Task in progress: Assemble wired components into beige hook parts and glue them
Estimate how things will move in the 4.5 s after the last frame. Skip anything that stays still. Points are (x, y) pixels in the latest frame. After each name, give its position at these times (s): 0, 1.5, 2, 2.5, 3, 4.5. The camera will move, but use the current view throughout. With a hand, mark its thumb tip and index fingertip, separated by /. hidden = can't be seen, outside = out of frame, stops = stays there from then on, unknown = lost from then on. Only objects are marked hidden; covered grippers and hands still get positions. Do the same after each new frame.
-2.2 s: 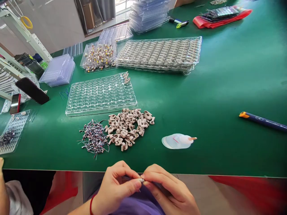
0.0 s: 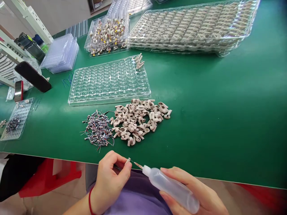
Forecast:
translucent glue bottle: (171, 188) (198, 148) stops
beige hook part with wired insert: (128, 161) (141, 176) (147, 185) (147, 187) (146, 188) (145, 185)
left hand: (128, 162)/(128, 168) (144, 181)/(142, 180) (151, 189)/(146, 189) (152, 191)/(146, 191) (153, 193)/(146, 192) (151, 190)/(147, 191)

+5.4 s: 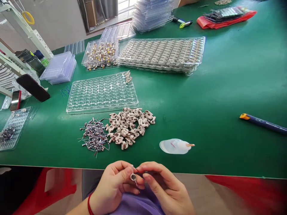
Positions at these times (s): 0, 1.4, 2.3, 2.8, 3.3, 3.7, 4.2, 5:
beige hook part with wired insert: (134, 176) (131, 174) (132, 175) (130, 151) (137, 155) (137, 163) (135, 180) (132, 177)
left hand: (134, 168)/(135, 173) (134, 171)/(133, 173) (137, 172)/(134, 175) (135, 149)/(133, 147) (143, 155)/(139, 152) (136, 164)/(137, 158) (135, 182)/(139, 185) (134, 177)/(137, 178)
right hand: (146, 177)/(141, 173) (139, 189)/(135, 165) (137, 179)/(133, 165) unknown

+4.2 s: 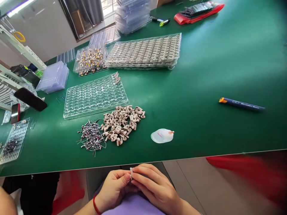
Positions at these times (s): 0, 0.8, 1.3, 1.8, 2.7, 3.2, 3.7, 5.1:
left hand: (131, 175)/(137, 178) (130, 171)/(135, 172) (130, 170)/(134, 171) (129, 170)/(133, 172) (130, 170)/(134, 171) (130, 170)/(135, 173) (130, 176)/(136, 179) (133, 176)/(137, 182)
right hand: (138, 178)/(131, 178) (137, 177)/(128, 173) (137, 174)/(128, 171) (136, 175)/(127, 172) (136, 174)/(128, 172) (136, 175)/(128, 173) (140, 183)/(130, 178) (142, 185)/(130, 182)

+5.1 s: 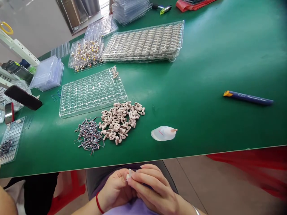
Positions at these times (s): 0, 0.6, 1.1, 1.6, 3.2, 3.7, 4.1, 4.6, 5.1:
beige hook part with wired insert: (129, 174) (129, 175) (130, 176) (128, 177) (110, 78) (111, 75) (109, 78) stops
left hand: (132, 176)/(136, 181) (132, 177)/(137, 180) (128, 176)/(132, 175) (135, 186)/(129, 179) (113, 79)/(113, 80) (113, 80)/(113, 81) (101, 109)/(101, 110) (95, 120)/(96, 122) (92, 118)/(93, 121)
right hand: (142, 186)/(129, 183) (142, 186)/(129, 183) (138, 182)/(132, 181) (137, 179)/(133, 179) unknown

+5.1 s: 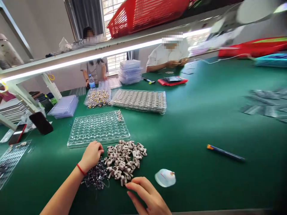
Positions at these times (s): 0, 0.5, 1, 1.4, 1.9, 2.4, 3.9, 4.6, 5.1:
beige hook part: hidden hidden hidden (125, 180) (126, 179) (122, 173) (125, 192) (131, 196) (133, 198)
small wired component: hidden (132, 186) (133, 194) (146, 197) (149, 195) (143, 193) (140, 203) (144, 202) (142, 201)
left hand: (103, 150)/(103, 153) (131, 184)/(129, 182) (134, 193)/(131, 194) (124, 179)/(126, 179) (122, 181)/(127, 182) (119, 177)/(124, 176) (124, 189)/(122, 187) (131, 196)/(128, 191) (136, 206)/(130, 195)
right hand: (133, 191)/(127, 187) (136, 192)/(132, 192) unknown

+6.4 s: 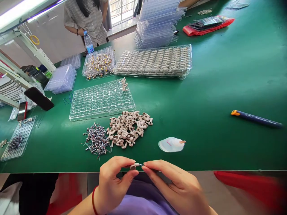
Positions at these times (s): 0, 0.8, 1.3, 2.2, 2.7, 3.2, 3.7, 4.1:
beige hook part: (134, 166) (134, 165) (136, 170) (139, 172) (139, 175) (140, 176) (140, 175) (130, 165)
small wired component: (141, 165) (141, 165) (143, 170) (143, 173) (141, 176) (142, 177) (142, 177) (132, 165)
left hand: (135, 171)/(135, 164) (138, 173)/(132, 161) (135, 175)/(134, 167) (139, 172)/(138, 175) (141, 176)/(139, 180) (141, 178)/(140, 181) (142, 178)/(140, 179) (131, 166)/(132, 168)
right hand: (147, 168)/(144, 169) (144, 168)/(143, 170) (144, 173)/(142, 170) (150, 174)/(144, 175) (149, 178)/(141, 178) (149, 177)/(141, 178) (148, 175)/(142, 178) (166, 167)/(164, 163)

